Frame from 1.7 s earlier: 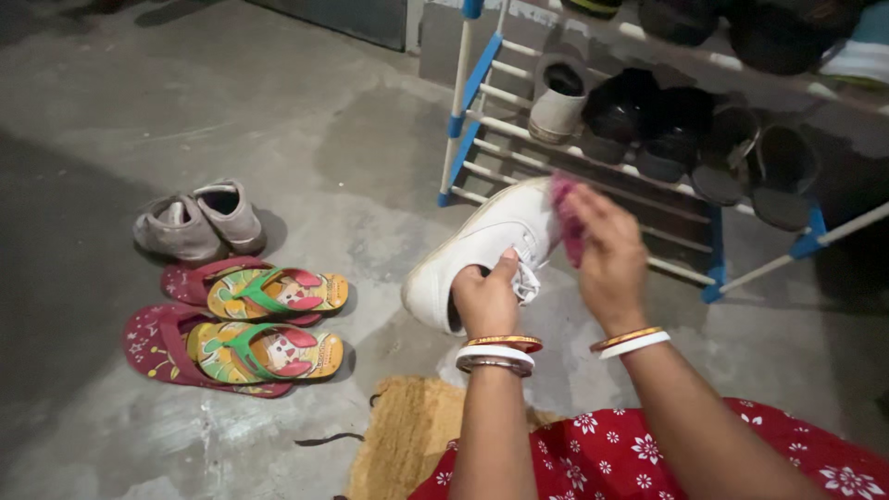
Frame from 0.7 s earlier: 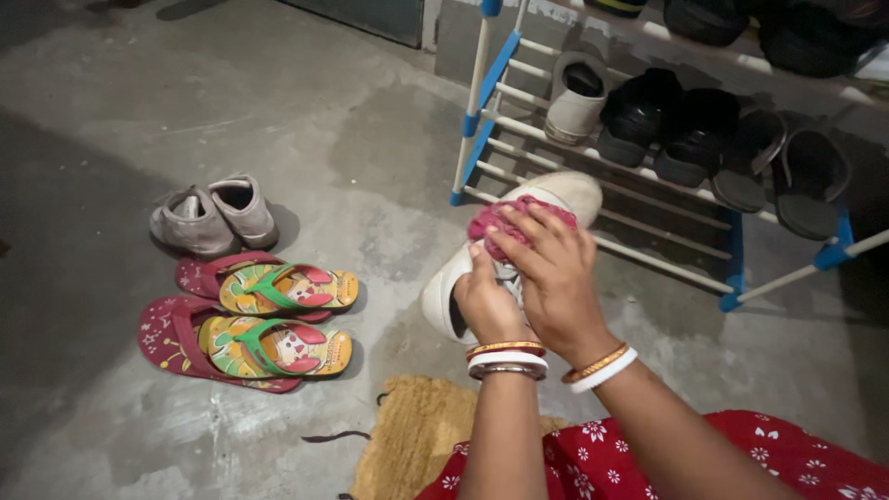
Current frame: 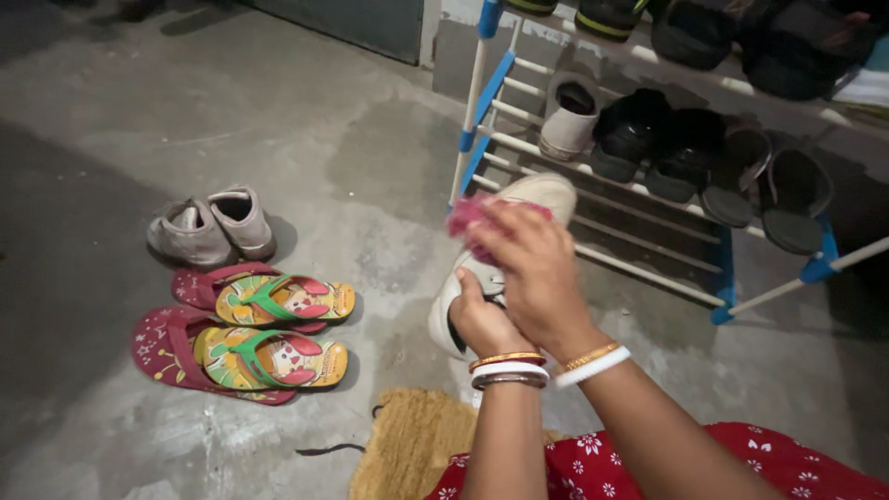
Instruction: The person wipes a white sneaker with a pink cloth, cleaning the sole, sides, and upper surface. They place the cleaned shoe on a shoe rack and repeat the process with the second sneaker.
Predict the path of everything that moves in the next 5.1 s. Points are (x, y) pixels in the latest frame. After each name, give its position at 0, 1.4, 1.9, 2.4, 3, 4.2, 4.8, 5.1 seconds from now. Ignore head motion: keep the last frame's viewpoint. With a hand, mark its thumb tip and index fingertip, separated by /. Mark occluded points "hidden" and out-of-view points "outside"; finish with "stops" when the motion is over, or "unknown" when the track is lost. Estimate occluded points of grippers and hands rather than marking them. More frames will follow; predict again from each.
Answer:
white lace-up sneaker: (493, 264) (459, 265) (493, 217) (473, 230) (466, 236) (482, 202) (469, 195) (474, 209)
pink cloth: (486, 219) (502, 176) (599, 191) (520, 227) (502, 208) (459, 227) (545, 210) (495, 203)
left hand: (456, 269)/(489, 251) (484, 254)/(508, 250) (429, 268)/(453, 253) (438, 279)/(461, 249) (444, 280)/(464, 245) (439, 260)/(476, 221) (408, 263)/(465, 208) (409, 267)/(470, 216)
right hand: (508, 260)/(481, 233) (539, 219)/(503, 187) (611, 199)/(616, 152) (534, 256)/(521, 219) (509, 258)/(502, 213) (480, 259)/(459, 229) (565, 227)/(554, 190) (520, 237)/(498, 201)

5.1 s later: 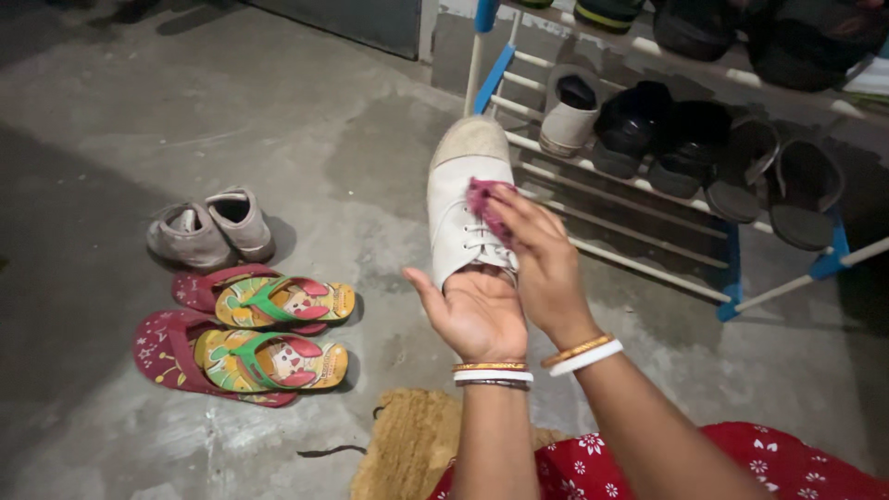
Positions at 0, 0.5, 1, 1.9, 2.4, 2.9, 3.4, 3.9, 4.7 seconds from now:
white lace-up sneaker: (467, 211) (448, 207) (433, 211) (464, 229) (469, 208) (464, 226) (461, 223) (485, 223) (508, 215)
pink cloth: (489, 206) (496, 222) (523, 289) (458, 197) (525, 216) (467, 177) (484, 167) (520, 154) (531, 268)
left hand: (401, 272)/(464, 218) (388, 280)/(452, 231) (378, 287)/(435, 233) (426, 262)/(465, 214) (410, 271)/(460, 216) (424, 272)/(471, 219) (428, 270)/(471, 223) (447, 271)/(483, 231) (460, 263)/(498, 233)
right hand: (515, 239)/(492, 204) (526, 243)/(510, 207) (542, 292)/(522, 264) (501, 237)/(468, 203) (533, 222)/(528, 187) (510, 215)/(465, 174) (515, 197)/(487, 159) (532, 159)/(527, 121) (529, 335)/(515, 330)

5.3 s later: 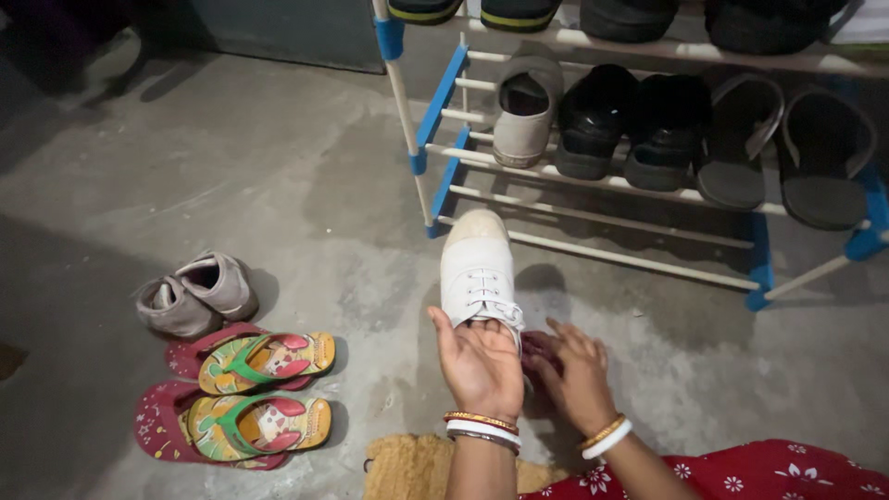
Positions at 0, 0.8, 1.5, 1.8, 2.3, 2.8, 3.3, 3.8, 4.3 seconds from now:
white lace-up sneaker: (479, 278) (522, 272) (480, 175) (461, 127) (457, 93) (463, 93) (470, 92) (461, 114) (461, 114)
pink cloth: (539, 356) (558, 365) stops
left hand: (426, 309)/(468, 275) (600, 344)/(564, 294) (532, 284)/(443, 214) (480, 213)/(420, 163) (472, 153)/(423, 120) (475, 142)/(433, 121) (480, 152)/(437, 118) (362, 304)/(327, 284) (262, 446)/(215, 442)
right hand: (535, 356)/(534, 328) (563, 298)/(561, 256) (524, 176)/(519, 143) (501, 126)/(502, 104) (495, 92)/(493, 69) (488, 75)/(495, 66) (499, 90)/(501, 75) (475, 188)/(465, 158) (296, 388)/(284, 377)

